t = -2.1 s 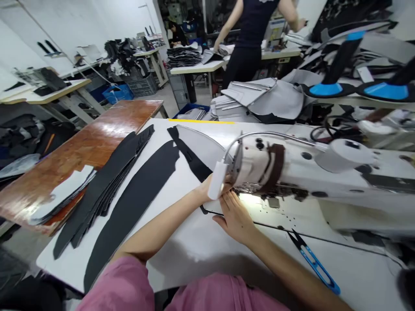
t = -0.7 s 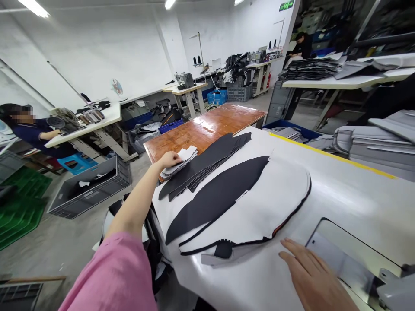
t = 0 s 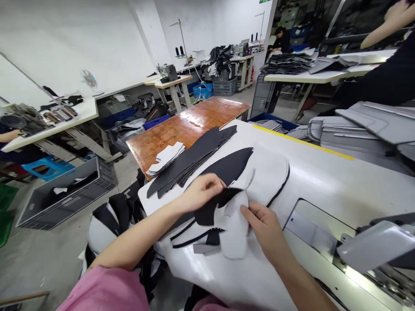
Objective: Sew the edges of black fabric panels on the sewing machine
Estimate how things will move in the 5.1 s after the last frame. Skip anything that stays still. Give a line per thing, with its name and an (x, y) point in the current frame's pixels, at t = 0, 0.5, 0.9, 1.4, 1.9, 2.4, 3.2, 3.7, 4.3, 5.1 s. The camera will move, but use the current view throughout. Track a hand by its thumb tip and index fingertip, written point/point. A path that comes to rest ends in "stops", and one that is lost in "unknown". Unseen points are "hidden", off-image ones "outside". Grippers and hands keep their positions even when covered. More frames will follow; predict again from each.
large black panel with white backing and orange piping: (261, 183) (261, 183) (268, 208) (309, 262) (368, 265) (361, 273) (404, 269) (403, 280) (394, 269) (398, 255)
small white-backed black fabric piece: (235, 223) (241, 224) (226, 177) (268, 204) (295, 232) (301, 242) (330, 253) (323, 256) (319, 252) hidden
small white-backed black fabric piece: (211, 203) (168, 155) (171, 154) stops
left hand: (220, 183)/(217, 189) (203, 161)/(201, 157) (210, 177)/(224, 171) (303, 242)/(285, 221) (333, 245)/(334, 245) (330, 245)/(341, 246) (345, 282)/(346, 283) (329, 290)/(337, 295) (335, 282)/(339, 286) (331, 262)/(341, 271)
right hand: (241, 205)/(243, 218) (249, 218)/(244, 204) (254, 241)/(235, 225) (306, 263)/(296, 259) (331, 294)/(315, 280) (342, 296)/(334, 276) (327, 303)/(321, 278) outside/(321, 287) (327, 309)/(319, 282) (329, 295)/(333, 267)

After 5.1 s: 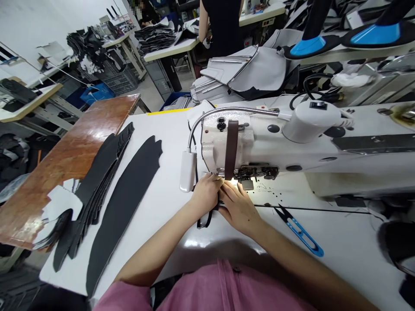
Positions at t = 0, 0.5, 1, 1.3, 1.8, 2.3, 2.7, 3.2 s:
large black panel with white backing and orange piping: (202, 168) (203, 165) (202, 163) (204, 161) (205, 150) (186, 163) (180, 158) (196, 146)
left hand: (215, 187)/(222, 187) (215, 185)/(222, 187) (216, 184)/(222, 185) (214, 185)/(221, 183) (213, 176)/(213, 177) (219, 193)/(221, 195) (223, 191)/(222, 192) (221, 192)/(220, 191)
right hand: (221, 207)/(217, 189) (219, 207)/(217, 189) (220, 205)/(216, 189) (247, 185)/(246, 183) (218, 197)/(210, 191) (232, 199)/(225, 202) (230, 197)/(226, 200) (224, 205)/(216, 199)

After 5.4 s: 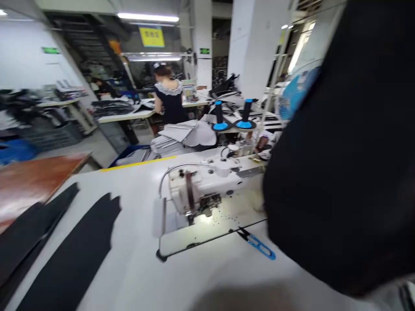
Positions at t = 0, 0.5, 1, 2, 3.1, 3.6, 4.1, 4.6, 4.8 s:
large black panel with white backing and orange piping: hidden (123, 293) outside outside outside outside outside outside outside
long black leaf-shaped fabric panel: (75, 259) (75, 259) (50, 297) (107, 301) (126, 276) (128, 273) (134, 267) (142, 257) (148, 254)

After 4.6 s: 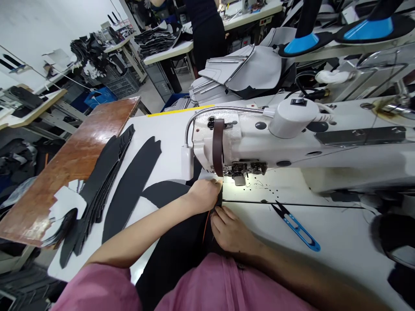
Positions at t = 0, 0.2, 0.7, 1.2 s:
large black panel with white backing and orange piping: (178, 249) (179, 247) (184, 242) (185, 235)
long black leaf-shaped fabric panel: (176, 193) (180, 192) (186, 188) (182, 190)
right hand: (216, 224)/(211, 218) (216, 221)/(211, 214) (218, 216)/(212, 206) (219, 211)/(213, 201)

